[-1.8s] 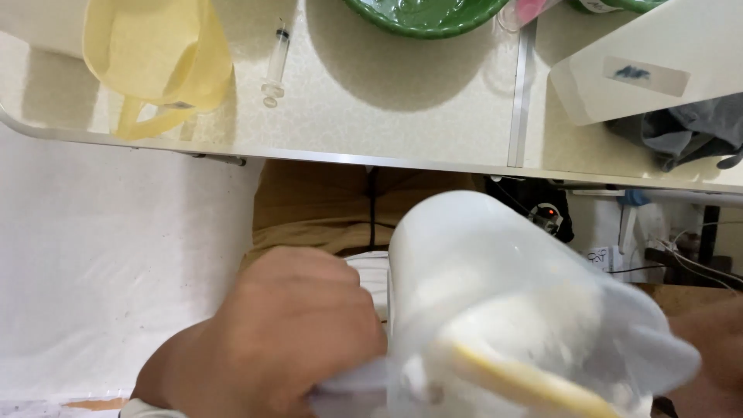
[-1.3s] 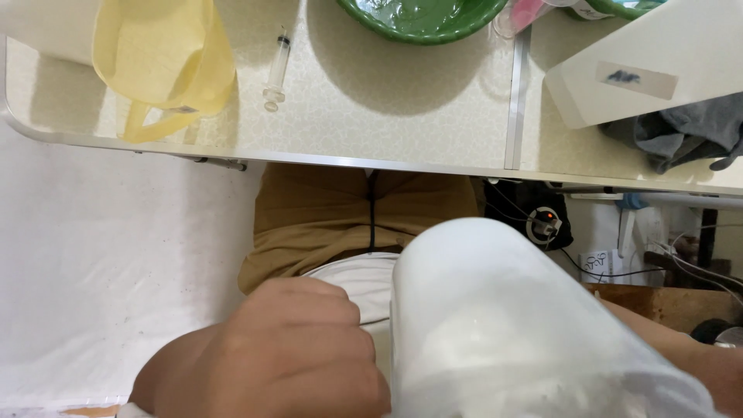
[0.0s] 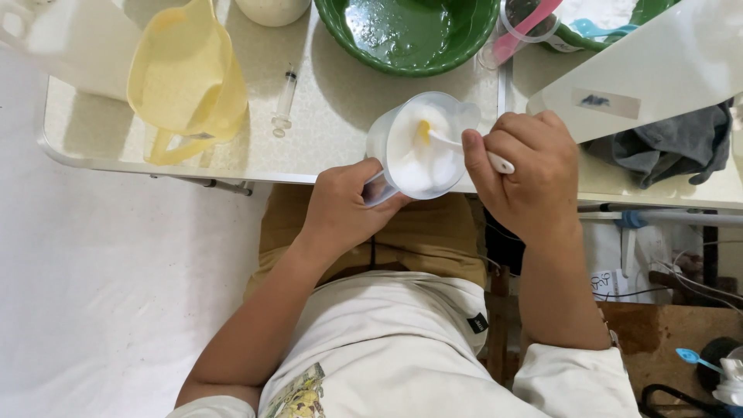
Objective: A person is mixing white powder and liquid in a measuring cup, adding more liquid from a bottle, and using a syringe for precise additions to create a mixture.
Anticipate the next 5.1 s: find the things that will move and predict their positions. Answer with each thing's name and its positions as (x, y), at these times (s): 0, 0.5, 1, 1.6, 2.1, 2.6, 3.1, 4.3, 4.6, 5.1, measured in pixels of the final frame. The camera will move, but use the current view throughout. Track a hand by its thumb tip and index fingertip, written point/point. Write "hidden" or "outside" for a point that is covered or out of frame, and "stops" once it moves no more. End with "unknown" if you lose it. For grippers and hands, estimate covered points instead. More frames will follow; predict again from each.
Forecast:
yellow spatula with white handle: (455, 144) (438, 182) (473, 175) (467, 163) (493, 154) (577, 133) (590, 132) (521, 158) (519, 159) (478, 158)
right hand: (468, 129)/(483, 159) (445, 161)/(471, 197) (496, 161)/(500, 187) (483, 151)/(483, 178) (562, 138)/(543, 169) (686, 124)/(624, 163) (708, 127)/(647, 166) (555, 151)/(560, 175) (551, 151)/(559, 175) (487, 155)/(505, 167)

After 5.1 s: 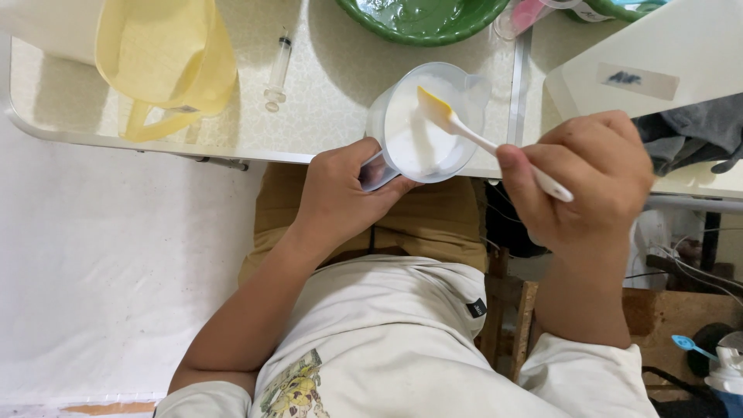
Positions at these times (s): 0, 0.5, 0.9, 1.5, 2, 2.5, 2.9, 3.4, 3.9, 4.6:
clear plastic measuring cup: (427, 123) (427, 123) (426, 123) (427, 124) (428, 123) (428, 123) (428, 124) (425, 101) stops
yellow spatula with white handle: (488, 145) (448, 152) (464, 141) (475, 136) (515, 130) (526, 129) (512, 132) (499, 124) (503, 123) (498, 126)
left hand: (411, 183)/(377, 181) (409, 183)/(378, 179) (410, 183)/(376, 182) (414, 176)/(376, 182) (413, 179)/(378, 182) (413, 180)/(382, 177) (409, 183)/(377, 181) (439, 190)/(383, 77) (435, 154)/(425, 94) (415, 131)/(403, 115)
right hand: (497, 142)/(516, 155) (462, 144)/(480, 169) (483, 129)/(494, 160) (528, 109)/(518, 155) (596, 105)/(571, 145) (605, 105)/(574, 142) (572, 111)/(557, 151) (550, 107)/(537, 146) (553, 108)/(538, 147) (534, 110)/(525, 150)

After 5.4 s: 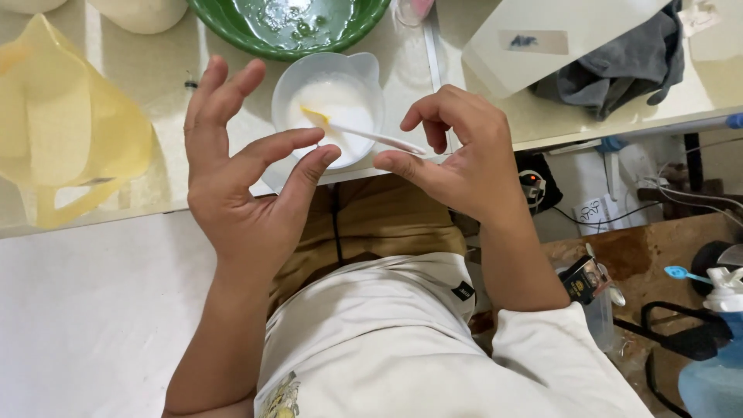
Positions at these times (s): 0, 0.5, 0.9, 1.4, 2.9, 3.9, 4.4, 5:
dark gray cloth: (621, 70) (621, 70) (596, 69) (647, 60) (610, 91) (595, 77) (591, 100) (591, 100)
left hand: (340, 153)/(324, 137) (438, 185)/(430, 159) (545, 246)/(580, 216) (568, 390)/(612, 391) (531, 160)/(532, 156) (435, 254)/(440, 247) (240, 199)/(225, 162) (220, 154)/(237, 194)
right hand: (372, 163)/(410, 135) (669, 56)/(670, 61) (657, 63)/(652, 66) (732, 118)/(723, 86) (521, 161)/(582, 107) (626, 101)/(640, 32) (516, 124)/(528, 116) (420, 153)/(407, 186)

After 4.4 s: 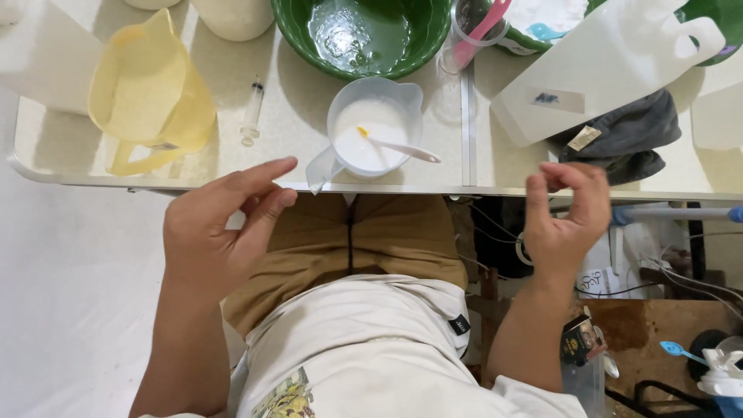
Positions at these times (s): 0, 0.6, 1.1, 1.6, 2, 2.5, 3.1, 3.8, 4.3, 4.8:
clear plastic measuring cup: (371, 128) (371, 128) (371, 128) (376, 144) (373, 159) (375, 173) (376, 175) (373, 179) stops
yellow spatula with white handle: (397, 146) (397, 146) (402, 156) (389, 154) (380, 166) (400, 201) (407, 200) (412, 202) (404, 187) (408, 179)
left hand: (289, 197)/(286, 164) (277, 158)/(281, 195) (303, 157)/(313, 164) (371, 196)/(347, 204) (377, 206)/(341, 222) (371, 212)/(338, 229) (363, 218)/(342, 232) (367, 225)/(338, 240) stops
right hand: (533, 176)/(544, 170) (446, 186)/(429, 215) (427, 164)/(433, 175) (399, 136)/(431, 164) (382, 155)/(418, 182) (412, 180)/(434, 215) (420, 174)/(437, 215) (430, 172)/(436, 214) (424, 156)/(442, 203) (438, 155)/(437, 195)

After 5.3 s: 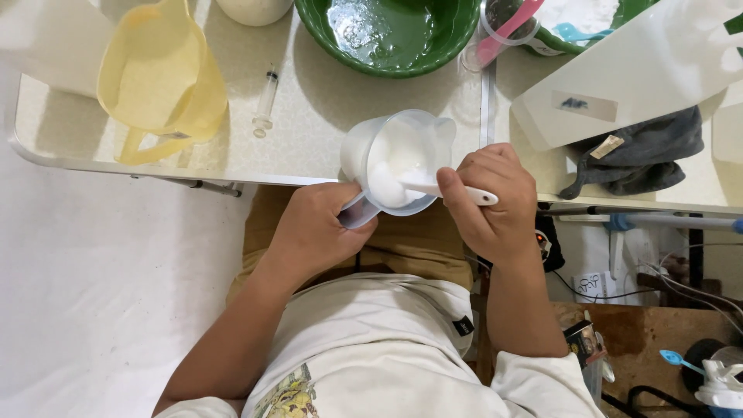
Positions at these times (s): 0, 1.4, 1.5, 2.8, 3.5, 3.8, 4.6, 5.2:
yellow spatula with white handle: (437, 188) (435, 161) (421, 183) (420, 180) (436, 179) (438, 161) (414, 182) (444, 167)
right hand: (440, 160)/(449, 205) (441, 137)/(455, 175) (424, 161)/(445, 198) (426, 156)/(450, 195) (445, 143)/(452, 195) (452, 132)/(464, 183) (417, 165)/(434, 197) (460, 136)/(461, 189)

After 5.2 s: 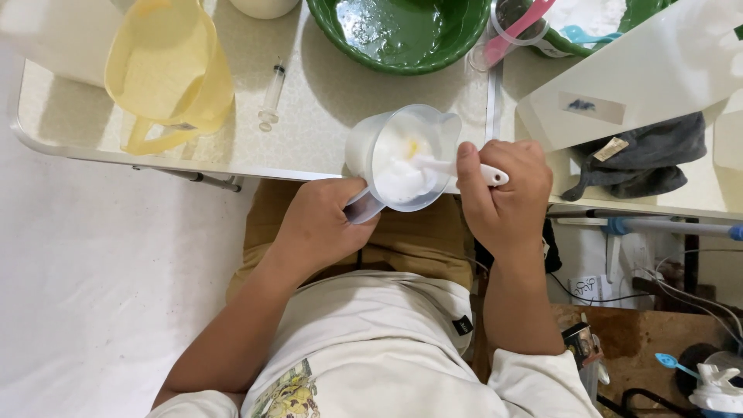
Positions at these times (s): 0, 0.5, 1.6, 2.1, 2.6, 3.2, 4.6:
right hand: (467, 137)/(465, 190) (466, 138)/(460, 189) (480, 132)/(465, 182) (481, 131)/(466, 181) (479, 132)/(464, 178) (465, 142)/(458, 194) (476, 135)/(462, 185)

